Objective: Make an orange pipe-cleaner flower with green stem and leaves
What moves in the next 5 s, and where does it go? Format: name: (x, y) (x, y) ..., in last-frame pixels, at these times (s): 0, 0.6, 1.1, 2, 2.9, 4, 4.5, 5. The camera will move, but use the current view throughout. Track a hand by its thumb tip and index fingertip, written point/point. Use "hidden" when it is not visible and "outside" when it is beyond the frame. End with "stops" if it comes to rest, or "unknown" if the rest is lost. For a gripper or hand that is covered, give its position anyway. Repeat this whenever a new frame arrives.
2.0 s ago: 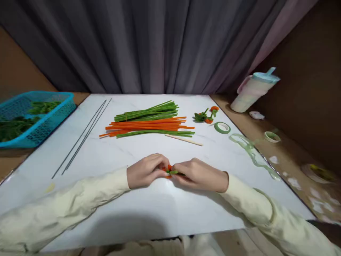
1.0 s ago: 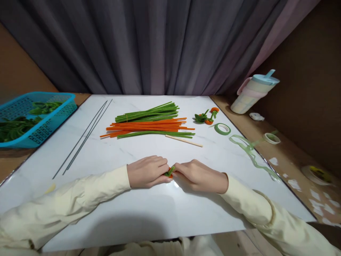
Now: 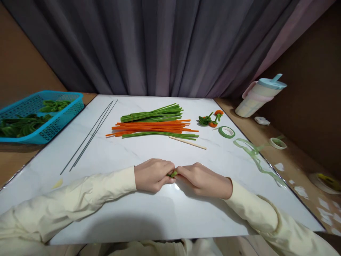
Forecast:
left hand: (173, 180)/(168, 178) (172, 183)/(166, 175) (175, 182)/(164, 182) (173, 175)/(169, 181) (179, 177)/(168, 180) (170, 176)/(169, 179) (170, 176)/(167, 176) (169, 174)/(167, 177)

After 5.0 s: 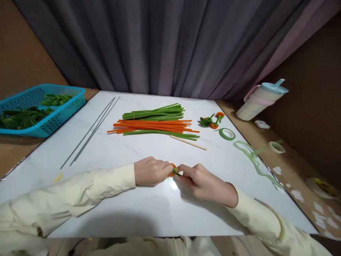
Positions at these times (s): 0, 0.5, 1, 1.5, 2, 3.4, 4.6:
orange pipe-cleaner flower with green stem: (174, 171) (171, 161) (173, 154) (170, 153) (168, 160) (167, 164) (172, 162)
thin wooden stick: (188, 143) (188, 143) (188, 143) (188, 143) (187, 143) (187, 143) (200, 157)
left hand: (169, 172)/(167, 175) (170, 163)/(167, 168) (172, 152)/(182, 147) (170, 145)/(174, 149) (173, 150)/(175, 161) (172, 148)/(170, 165) (177, 167)/(172, 161)
right hand: (181, 178)/(180, 180) (176, 168)/(177, 171) (179, 161)/(177, 164) (179, 160)/(179, 170) (188, 146)/(187, 147) (186, 151)/(182, 149) (200, 156)/(184, 138)

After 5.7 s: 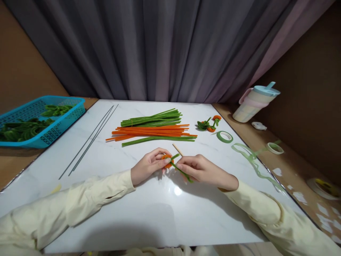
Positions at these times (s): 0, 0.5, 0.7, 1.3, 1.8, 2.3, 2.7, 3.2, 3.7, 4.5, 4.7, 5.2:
orange pipe-cleaner flower with green stem: (169, 162) (171, 161) (169, 162) (168, 162) (167, 170) (168, 172) (171, 169) (171, 162) (170, 162) (171, 167) (172, 168) (171, 173)
left hand: (171, 159)/(170, 157) (169, 160)/(176, 157) (169, 159)/(179, 159) (167, 153)/(174, 155) (170, 160)/(173, 166) (170, 160)/(172, 166) (169, 165)/(177, 164) (170, 161)/(171, 157) (168, 158)/(168, 158) (168, 168)/(174, 163) (168, 170)/(176, 167) (169, 169)/(170, 170)
right hand: (177, 166)/(182, 177) (172, 173)/(175, 179) (171, 174)/(172, 179) (176, 172)/(176, 174) (179, 171)/(170, 167) (178, 177)/(174, 173) (181, 176)/(176, 170) (178, 170)/(175, 165) (178, 162)/(179, 162) (179, 169)/(177, 170) (176, 168)/(179, 173) (174, 170)/(179, 176)

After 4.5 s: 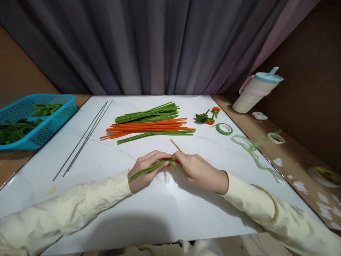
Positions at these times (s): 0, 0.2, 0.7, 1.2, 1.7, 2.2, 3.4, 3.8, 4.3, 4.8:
orange pipe-cleaner flower with green stem: (168, 163) (169, 164) (168, 169) (170, 172) (169, 175) (169, 170) (172, 169) (172, 171) (173, 175) (172, 176)
left hand: (165, 164)/(171, 159) (165, 167)/(173, 163) (166, 166)/(167, 166) (167, 166)/(167, 169) (172, 166)/(168, 174) (165, 174)/(173, 173) (169, 177)/(172, 168) (174, 163)/(179, 166) (176, 171)/(171, 174) (174, 175)/(175, 172)
right hand: (176, 164)/(175, 166) (173, 164)/(176, 169) (171, 167)/(177, 172) (176, 170)/(176, 175) (176, 181)/(175, 179) (177, 159)/(181, 172) (177, 164)/(180, 169) (178, 165)/(178, 168) (182, 170)/(175, 171) (174, 168)/(174, 171)

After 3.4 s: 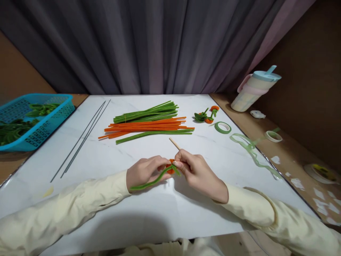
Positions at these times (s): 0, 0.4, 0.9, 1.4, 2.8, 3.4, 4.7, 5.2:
orange pipe-cleaner flower with green stem: (171, 168) (172, 170) (173, 173) (172, 175) (168, 159) (162, 148) (164, 155) (164, 155)
thin wooden stick: (184, 156) (185, 155) (185, 155) (185, 156) (206, 155) (198, 174) (195, 179) (194, 178)
left hand: (168, 175)/(171, 166) (173, 162)/(178, 165) (175, 170)/(170, 172) (174, 173)/(175, 171) (168, 155)/(166, 153) (162, 153)/(160, 144) (164, 159)/(167, 150) (164, 160)/(167, 151)
right hand: (176, 162)/(179, 168) (177, 163)/(178, 167) (181, 168)/(174, 170) (174, 166)/(173, 170) (194, 144)/(188, 135) (178, 158)/(170, 154) (172, 162)/(170, 169) (172, 161)/(171, 171)

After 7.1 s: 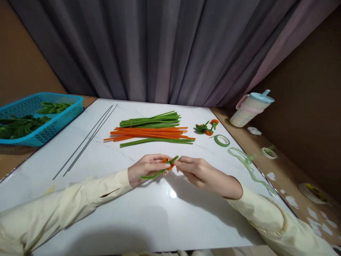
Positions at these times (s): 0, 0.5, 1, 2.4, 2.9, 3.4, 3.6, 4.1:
orange pipe-cleaner flower with green stem: (168, 164) (166, 159) (167, 159) (171, 171) (171, 174) (173, 167) (171, 169) (169, 168)
thin wooden stick: (196, 181) (194, 182) (194, 183) (198, 160) stops
left hand: (171, 166)/(173, 160) (170, 161)/(176, 155) (170, 164)/(175, 155) (173, 175)/(178, 172) (173, 179)/(176, 175) (165, 159)/(176, 166) (167, 160)/(176, 168) (172, 169)/(174, 172)
right hand: (183, 169)/(173, 174) (181, 166)/(177, 176) (179, 167)/(175, 176) (187, 166)/(177, 159) (174, 168)/(177, 175) (179, 164)/(179, 167) (177, 165)/(178, 169) (175, 165)/(173, 167)

